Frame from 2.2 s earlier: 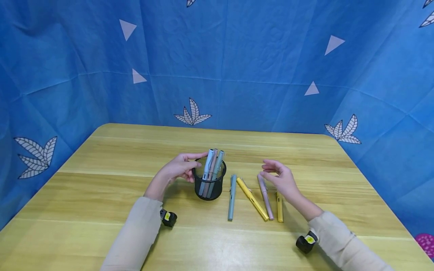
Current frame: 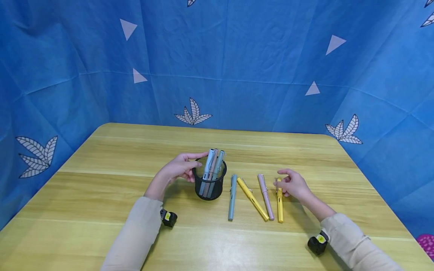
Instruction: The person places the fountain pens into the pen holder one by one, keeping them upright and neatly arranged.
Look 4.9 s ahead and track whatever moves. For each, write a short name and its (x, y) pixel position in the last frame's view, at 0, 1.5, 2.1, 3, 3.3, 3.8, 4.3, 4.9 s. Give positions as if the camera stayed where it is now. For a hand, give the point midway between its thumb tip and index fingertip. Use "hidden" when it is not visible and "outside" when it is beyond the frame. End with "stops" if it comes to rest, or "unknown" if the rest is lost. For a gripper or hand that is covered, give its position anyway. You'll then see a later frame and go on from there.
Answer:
yellow fountain pen: (280, 200) (280, 200) (280, 199) (282, 202) (287, 200) (287, 198) (285, 195) (280, 188)

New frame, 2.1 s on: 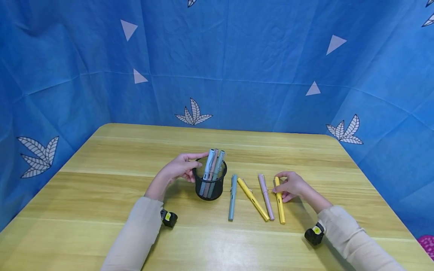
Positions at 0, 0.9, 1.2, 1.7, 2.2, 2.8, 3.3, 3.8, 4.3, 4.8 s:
yellow fountain pen: (280, 199) (282, 202) (287, 200) (287, 199) (285, 195) (280, 189) (274, 184) (266, 174) (259, 168) (251, 165)
right hand: (275, 183) (277, 184) (277, 181) (279, 179) (278, 177) (276, 172) (274, 167) (270, 157) (265, 152) (258, 150)

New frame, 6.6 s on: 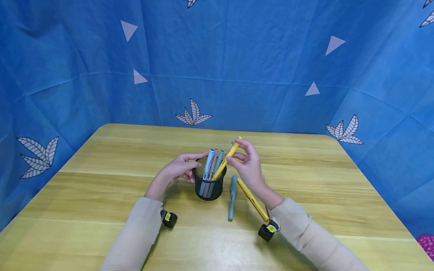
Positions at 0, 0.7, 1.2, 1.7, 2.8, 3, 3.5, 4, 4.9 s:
yellow fountain pen: (227, 160) (221, 165) (219, 169) (220, 167) (219, 174) stops
right hand: (231, 148) (224, 155) (221, 159) (222, 155) (225, 156) (225, 156) (229, 155) (237, 157) (250, 163)

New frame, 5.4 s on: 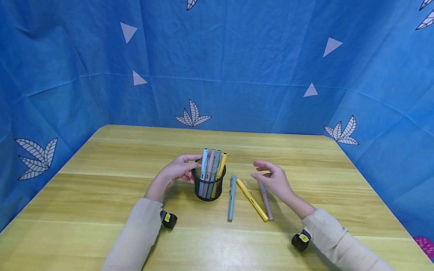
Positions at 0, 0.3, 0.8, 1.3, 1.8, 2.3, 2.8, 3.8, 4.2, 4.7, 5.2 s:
lilac fountain pen: (266, 198) (266, 198) (266, 198) (266, 198) (266, 198) (266, 198) (266, 197) (268, 198) (268, 197) (270, 192) (270, 188)
right hand: (254, 168) (258, 169) (261, 172) (262, 175) (262, 176) (258, 180) (259, 180) (260, 181) (261, 179) (261, 173) (261, 169)

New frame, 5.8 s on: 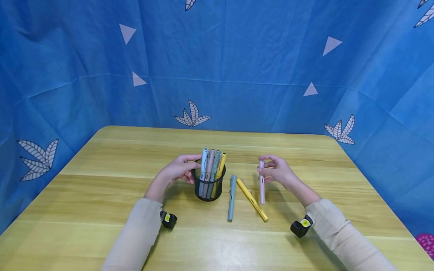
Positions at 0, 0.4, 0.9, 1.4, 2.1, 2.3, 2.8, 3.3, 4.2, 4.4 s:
lilac fountain pen: (262, 181) (260, 178) (257, 173) (255, 169) (247, 162) (245, 161) (239, 157) (232, 157) (224, 159) (220, 163)
right hand: (260, 164) (260, 160) (260, 156) (260, 153) (254, 148) (253, 146) (247, 143) (242, 143) (229, 149) (225, 151)

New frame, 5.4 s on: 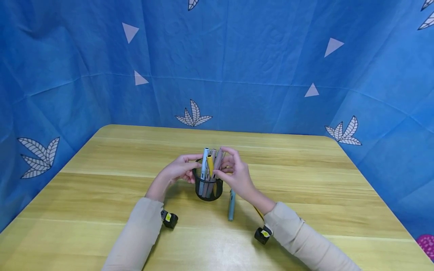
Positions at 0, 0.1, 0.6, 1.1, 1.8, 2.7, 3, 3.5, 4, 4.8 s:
right hand: (220, 159) (220, 160) (216, 163) (221, 161) (227, 163) (237, 166) (241, 168) (244, 171) (244, 179) (245, 183)

